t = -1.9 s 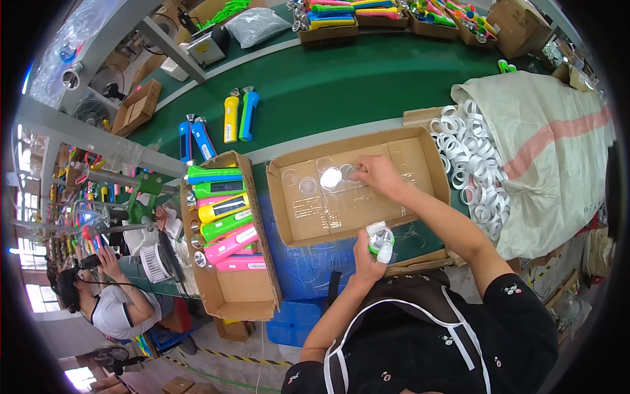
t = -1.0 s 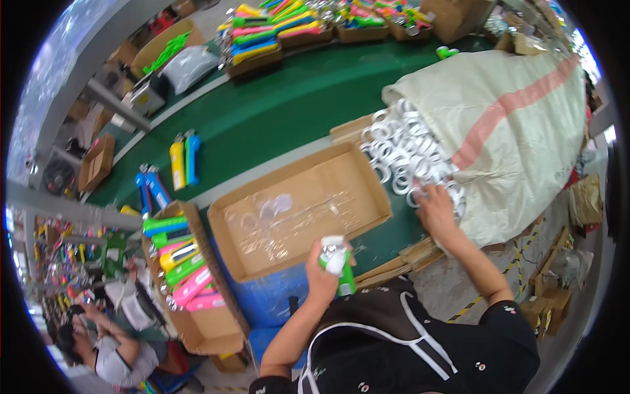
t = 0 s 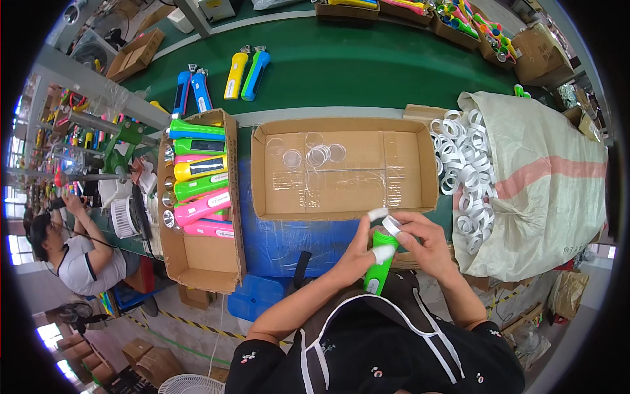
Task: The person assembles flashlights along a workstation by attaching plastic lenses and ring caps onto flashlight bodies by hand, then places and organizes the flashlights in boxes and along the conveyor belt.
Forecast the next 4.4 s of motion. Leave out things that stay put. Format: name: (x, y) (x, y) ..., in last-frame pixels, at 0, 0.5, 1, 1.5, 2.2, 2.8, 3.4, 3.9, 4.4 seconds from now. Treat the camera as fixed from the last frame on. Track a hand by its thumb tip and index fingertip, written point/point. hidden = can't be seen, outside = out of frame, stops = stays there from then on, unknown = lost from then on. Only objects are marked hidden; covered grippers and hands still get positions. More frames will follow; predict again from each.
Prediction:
green and pink flashlight: (379, 262) (380, 264) (380, 263) (380, 263) (378, 261) (378, 261) (387, 237) (391, 240) (404, 190)
white plastic ring cap: (392, 226) (389, 237) (388, 232) (389, 238) (386, 236) (387, 235) (392, 232) (394, 238) (418, 163)
left hand: (385, 237)/(384, 216) (395, 257)/(388, 235) (389, 252)/(384, 232) (389, 256)/(386, 237) (388, 254)/(384, 235) (387, 251)/(385, 232) (400, 245)/(391, 221) (402, 239)/(393, 215) (403, 215)/(401, 197)
right hand: (398, 237)/(396, 229) (400, 242)/(402, 238) (396, 234)/(400, 234) (402, 238)/(401, 237) (399, 238)/(401, 238) (388, 231)/(392, 223) (382, 258)/(394, 209) (381, 251)/(404, 215) (408, 173)/(408, 136)

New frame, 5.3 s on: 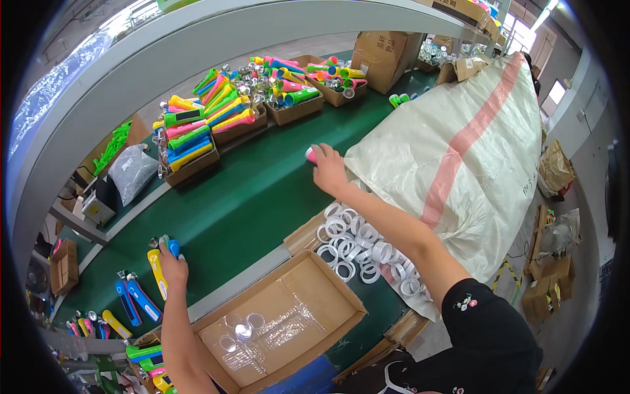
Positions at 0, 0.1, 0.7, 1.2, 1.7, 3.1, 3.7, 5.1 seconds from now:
blue and green flashlight: (176, 256) (180, 258) outside outside (295, 392) outside outside outside
white plastic ring cap: hidden hidden hidden hidden hidden (374, 287) (337, 367) (335, 384)
clear plastic lens: (255, 321) (255, 321) (255, 321) (255, 321) (284, 301) (330, 362) hidden (343, 372)
left hand: (178, 258)/(159, 239) (184, 249)/(164, 229) (322, 370)/(287, 348) (329, 356)/(311, 349) (325, 358)/(309, 351) (322, 362)/(334, 354) (333, 362)/(338, 352) (358, 377)/(339, 358)
right hand: (314, 171)/(312, 148) (292, 180)/(290, 157) (325, 360)/(305, 361) (277, 321)/(269, 313) (287, 304)/(284, 297) (380, 293)/(377, 287) (353, 364)/(345, 358) (346, 387)/(336, 365)

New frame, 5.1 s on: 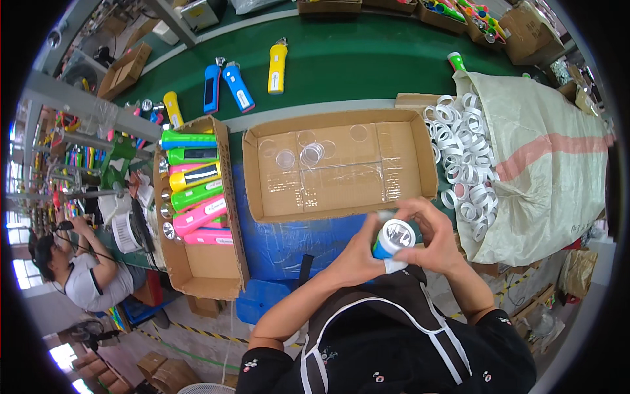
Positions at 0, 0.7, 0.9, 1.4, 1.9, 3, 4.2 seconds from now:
blue and green flashlight: (389, 245) (386, 240) (394, 223) (379, 193) (410, 62) (455, 72) (455, 72)
yellow and blue flashlight: (277, 68) (277, 68) (277, 68) (277, 68) (289, 55) (351, 228) (378, 225)
white plastic ring cap: (398, 235) (392, 238) (413, 208) (382, 150) (409, 35) (452, 55) (452, 55)
clear plastic lens: (399, 234) (390, 236) (414, 206) hidden hidden hidden hidden
clear plastic lens: (358, 132) (358, 132) (358, 132) (358, 132) (358, 132) (358, 132) (373, 220)
left hand: (401, 255)/(393, 224) (402, 232)/(394, 215) (401, 235)/(390, 211) (391, 222)/(392, 210) (308, 82)/(285, 57) (370, 234)/(354, 198) (381, 227)/(370, 207)
right hand: (394, 253)/(397, 223) (375, 253)/(400, 216) (396, 228)/(411, 190) (373, 199)/(381, 150) (407, 62)/(416, 50) (378, 231)/(367, 224) (395, 197)/(390, 188)

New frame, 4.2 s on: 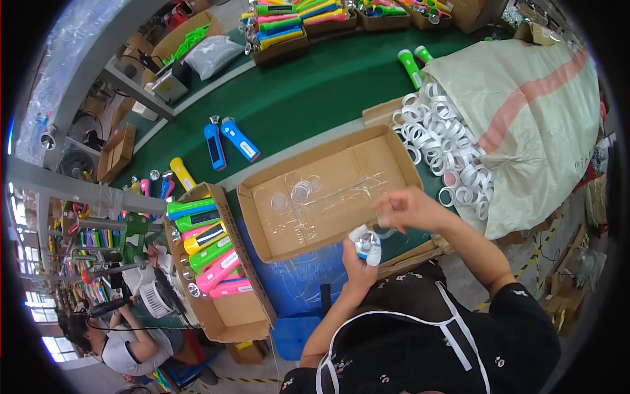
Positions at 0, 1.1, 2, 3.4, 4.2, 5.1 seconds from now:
yellow and blue flashlight: (365, 247) (378, 278) (377, 282) (386, 279) (381, 266) (381, 265)
white plastic ring cap: (446, 197) (381, 245) (377, 255) (383, 260) (378, 260) (375, 263)
clear plastic lens: (367, 241) hidden hidden hidden (386, 257) (384, 258)
left hand: (375, 245)/(360, 231) (371, 248)/(377, 242) (395, 269)/(384, 250) (401, 270)/(388, 254) (400, 272)/(391, 249) (393, 251)/(379, 237)
right hand: (376, 217)/(370, 209) (392, 258)/(388, 248) (389, 259)/(394, 251) (393, 257)/(385, 242) (379, 282)/(365, 243) (370, 279)/(368, 242)

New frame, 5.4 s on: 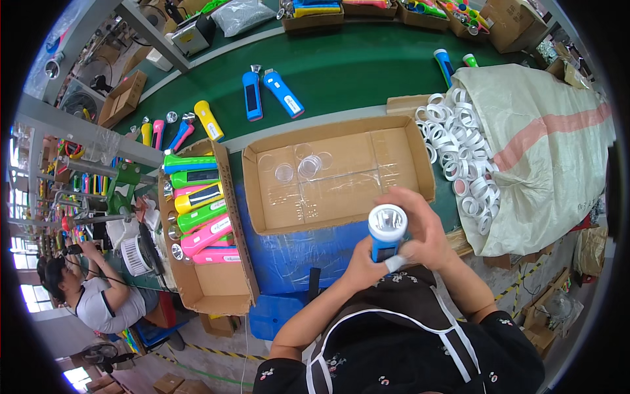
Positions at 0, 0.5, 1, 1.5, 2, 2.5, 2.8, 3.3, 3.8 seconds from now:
yellow and blue flashlight: (385, 241) (381, 235) (407, 70) (451, 65) stops
blue and pink flashlight: (283, 95) (283, 95) (283, 95) (304, 67) (351, 214) (331, 243) (345, 233) (362, 231) (391, 229)
white plastic ring cap: (388, 222) (382, 192) (408, 37) (426, 47) (443, 58) stops
clear plastic lens: (323, 161) (323, 161) (323, 161) (323, 161) (323, 161) (323, 161) (327, 163) (369, 228) (382, 232)
left hand: (403, 258)/(399, 244) (399, 244)/(398, 244) (318, 116)/(292, 101) (314, 85)/(288, 68) (383, 227)/(370, 186) (371, 236)/(359, 215) (369, 231)/(360, 220) (378, 237)/(368, 221) (392, 235)/(391, 226)
right hand: (395, 245)/(385, 202) (402, 190)/(380, 180) (403, 65)/(403, 60) (424, 55)/(427, 39) (402, 189)/(392, 162) (375, 228)/(357, 218) (329, 163)/(317, 145) (385, 229)/(377, 206) (463, 199)/(464, 196)

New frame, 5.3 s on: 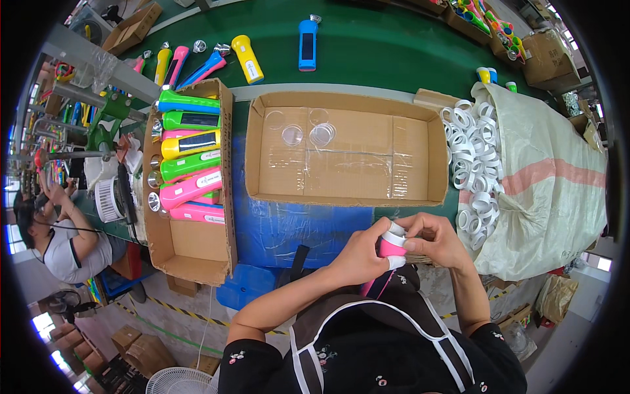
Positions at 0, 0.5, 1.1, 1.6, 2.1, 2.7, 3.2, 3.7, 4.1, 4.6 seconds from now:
blue and pink flashlight: (385, 258) (386, 260) (387, 251) (387, 249) (389, 248) (394, 236) (405, 203) (438, 67) (449, 72) (500, 76)
blue and pink flashlight: (307, 45) (307, 45) (307, 45) (307, 45) (307, 45) (307, 45) (307, 45) (307, 45) (338, 35) (414, 175)
white plastic ring cap: (394, 236) (395, 237) (398, 242) (396, 244) (397, 246) (411, 222) (415, 162) (444, 35) (445, 52) (496, 54)
clear plastic lens: hidden hidden (392, 242) (385, 242) (388, 242) (404, 217) hidden hidden hidden hidden
left hand: (399, 258)/(394, 233) (394, 256)/(392, 233) (399, 266)/(397, 230) (396, 240)/(392, 220) (403, 234)/(394, 216) (395, 256)/(394, 232) (402, 224)/(398, 210) (364, 83)/(340, 56) (347, 58)/(328, 27) (408, 197)/(400, 148)
right hand: (406, 244)/(408, 239) (406, 241)/(410, 239) (385, 271)/(393, 216) (377, 260)/(389, 222) (396, 241)/(383, 220) (391, 241)/(400, 198) (392, 191)/(418, 137) (429, 60)/(431, 47) (452, 70)/(463, 56) (429, 156)/(434, 144)

